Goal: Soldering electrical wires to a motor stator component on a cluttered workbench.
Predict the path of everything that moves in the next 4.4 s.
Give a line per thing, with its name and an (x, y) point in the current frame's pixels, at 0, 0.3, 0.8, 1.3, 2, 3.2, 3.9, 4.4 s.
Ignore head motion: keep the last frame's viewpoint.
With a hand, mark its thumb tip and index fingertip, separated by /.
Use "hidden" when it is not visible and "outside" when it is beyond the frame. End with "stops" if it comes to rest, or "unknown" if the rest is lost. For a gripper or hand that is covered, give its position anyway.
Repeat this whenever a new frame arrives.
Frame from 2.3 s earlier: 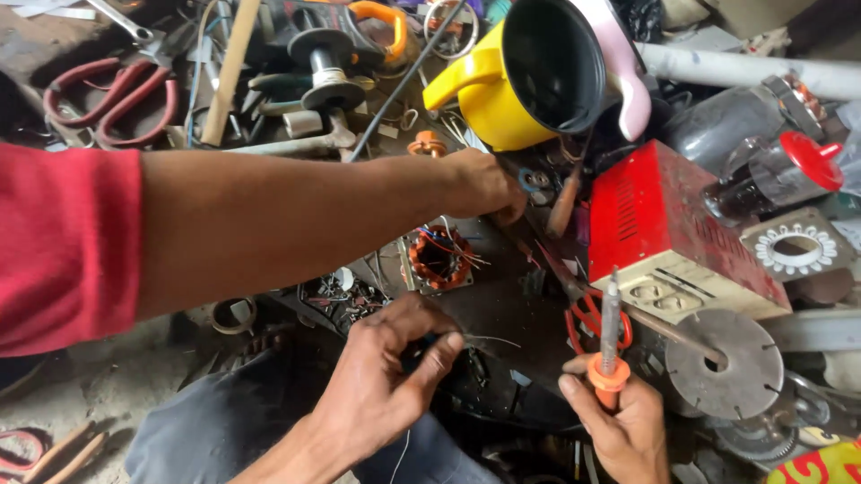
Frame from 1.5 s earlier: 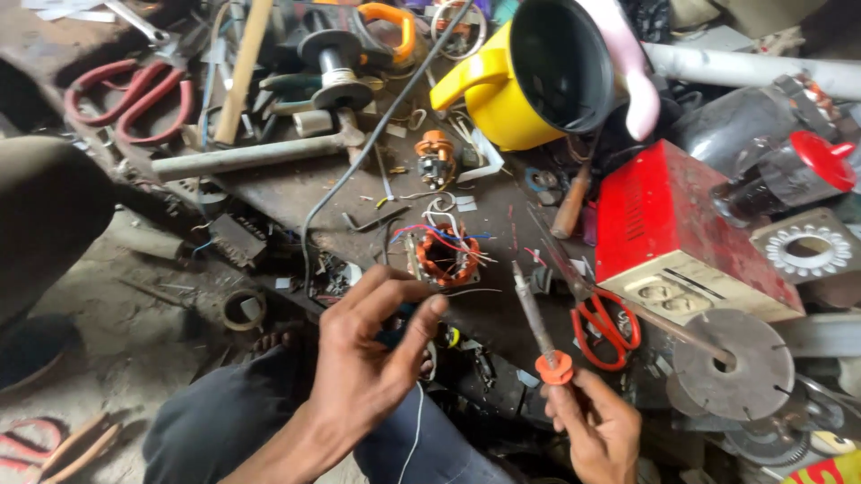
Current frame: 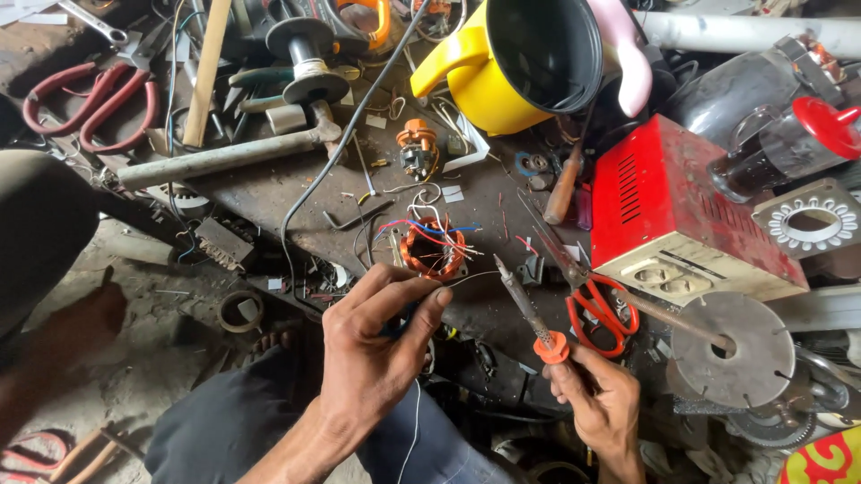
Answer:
blue spool of solder wire: (394, 323) (397, 318) (398, 315) (400, 314) (379, 310) (366, 309) (374, 310) (374, 310)
left hand: (445, 297)/(446, 285) (447, 293)/(447, 282) (445, 289)/(449, 279) (446, 288)/(448, 281) (426, 278)/(424, 282) (413, 282)/(408, 284) (420, 281)/(417, 279) (419, 281)/(417, 277)

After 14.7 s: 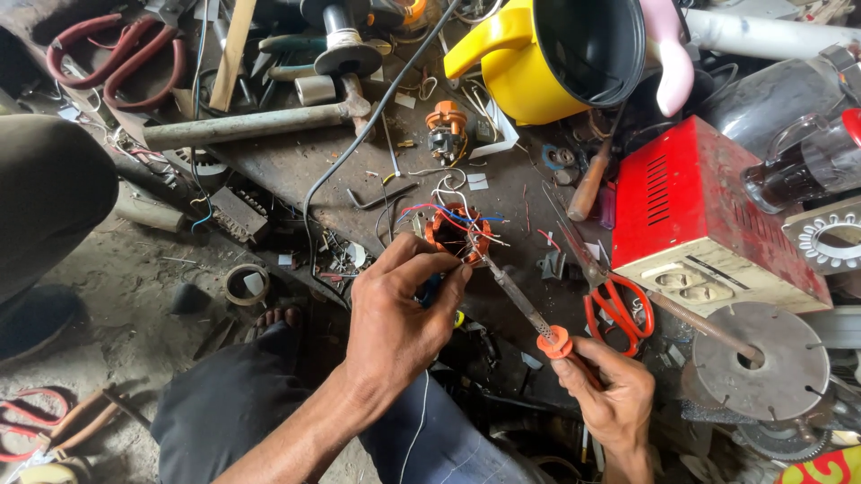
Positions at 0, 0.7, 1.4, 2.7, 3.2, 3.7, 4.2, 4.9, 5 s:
blue spool of solder wire: (428, 289) (433, 289) (409, 280) (365, 267) (360, 265) (361, 263) (361, 262) (417, 227) (421, 235)
left hand: (466, 267)/(463, 264) (471, 269)/(469, 264) (457, 257)/(447, 267) (372, 227)/(370, 239) (376, 229)/(369, 242) (383, 232)/(378, 243) (377, 228)/(374, 241) (448, 213)/(442, 233) (451, 221)/(445, 237)
right hand: (559, 358)/(554, 348) (558, 358)/(556, 348) (558, 357)/(554, 348) (557, 355)/(554, 340) (557, 355)/(555, 341) (558, 355)/(554, 335) (563, 367)/(559, 350) (581, 358)/(560, 346) (578, 358)/(558, 346)

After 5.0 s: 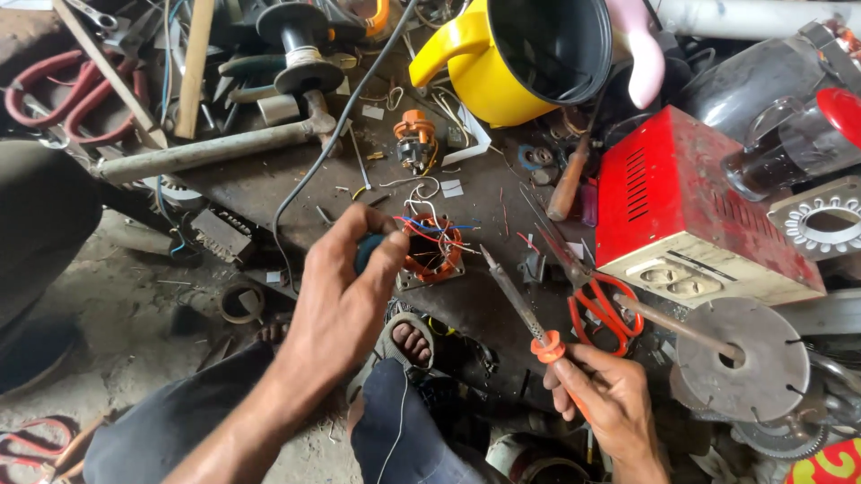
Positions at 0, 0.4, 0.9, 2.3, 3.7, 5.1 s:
blue spool of solder wire: (373, 253) (404, 274) (417, 272) (416, 270) (406, 263) (422, 268)
left hand: (402, 236)/(399, 252) (424, 260)/(422, 256) (441, 256)/(434, 256) (441, 256)/(434, 256) (424, 249)/(419, 254) (441, 256)/(436, 256)

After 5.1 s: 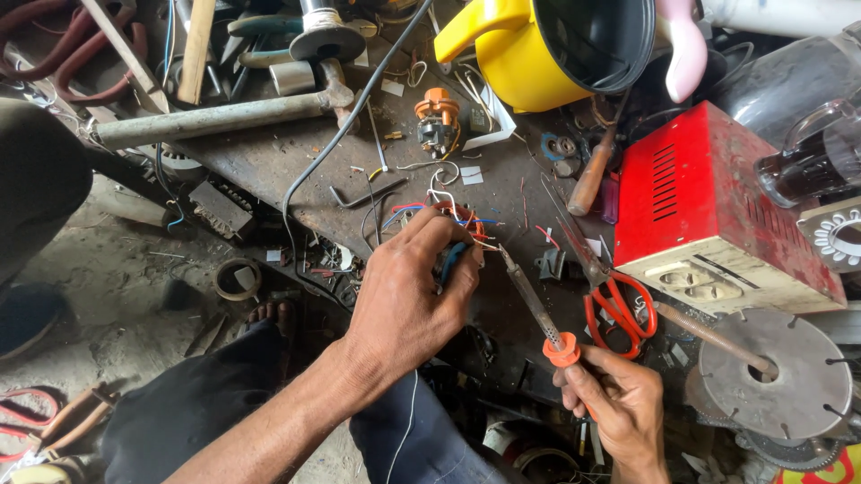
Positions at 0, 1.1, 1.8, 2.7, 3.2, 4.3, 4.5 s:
left hand: (473, 252)/(467, 251) (476, 253)/(467, 253) (476, 254)/(466, 254) (479, 255)/(468, 254) (465, 249)/(448, 265) (472, 250)/(467, 249) (473, 251)/(467, 250)

